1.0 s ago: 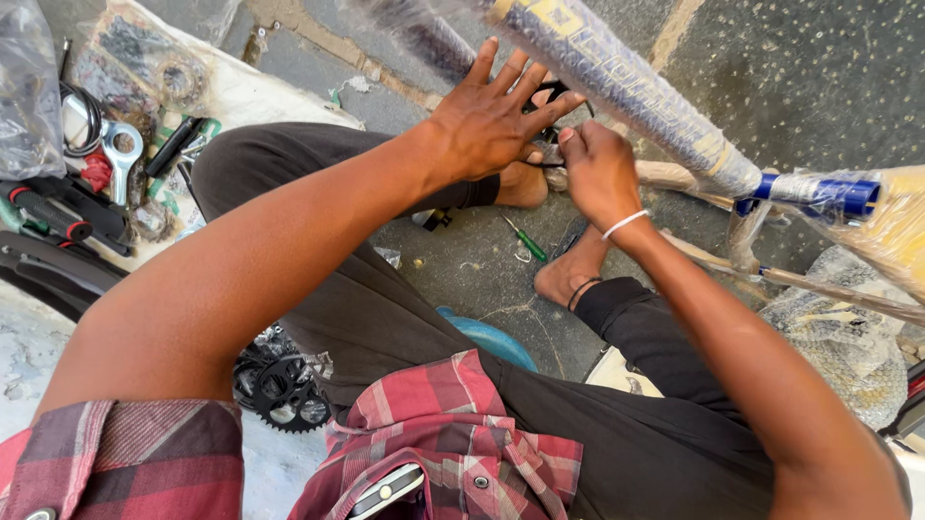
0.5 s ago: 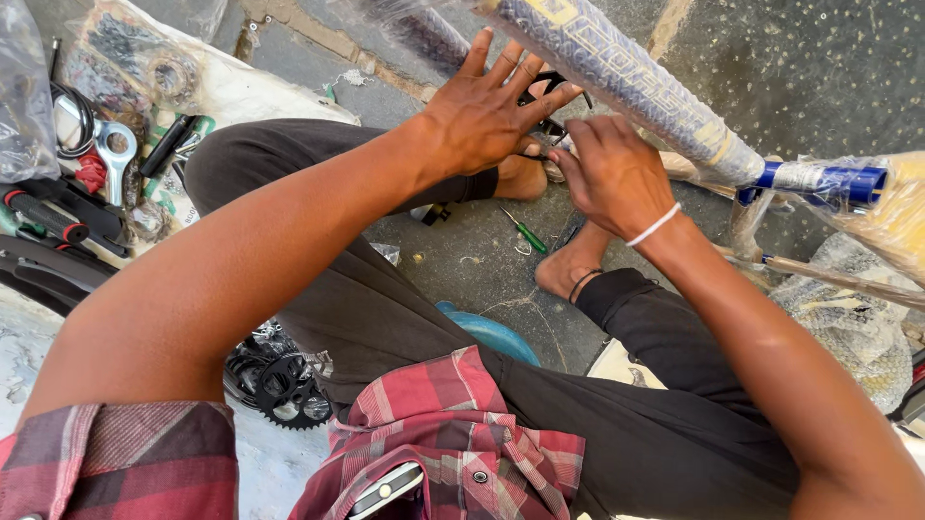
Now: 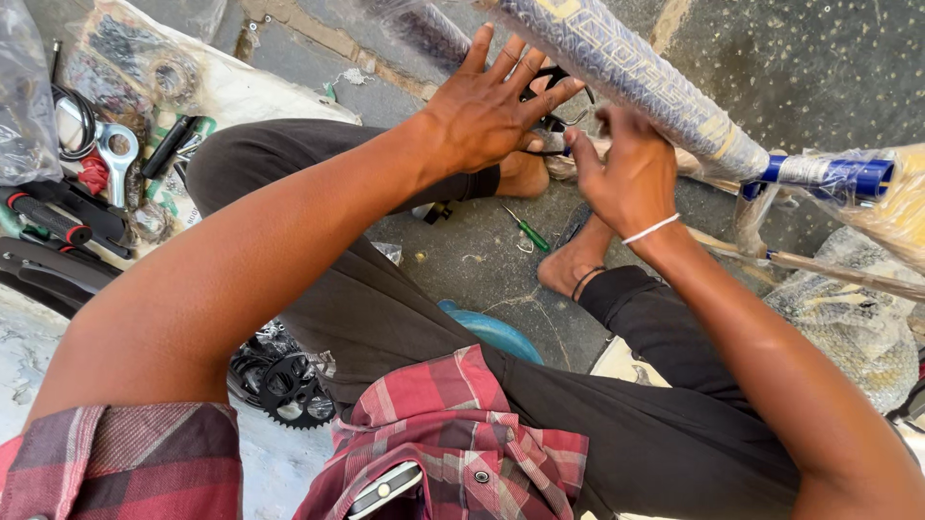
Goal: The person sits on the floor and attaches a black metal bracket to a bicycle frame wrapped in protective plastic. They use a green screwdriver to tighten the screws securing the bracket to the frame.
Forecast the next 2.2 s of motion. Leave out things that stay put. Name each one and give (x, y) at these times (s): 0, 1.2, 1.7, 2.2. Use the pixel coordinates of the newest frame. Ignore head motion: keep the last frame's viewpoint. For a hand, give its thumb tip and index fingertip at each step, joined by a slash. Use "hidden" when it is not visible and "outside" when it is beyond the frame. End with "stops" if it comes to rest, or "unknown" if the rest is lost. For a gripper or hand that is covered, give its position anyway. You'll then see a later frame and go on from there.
right hand: (579, 132)/(600, 122) (573, 98)/(568, 123) (562, 126)/(582, 125) (561, 151)/(580, 132)

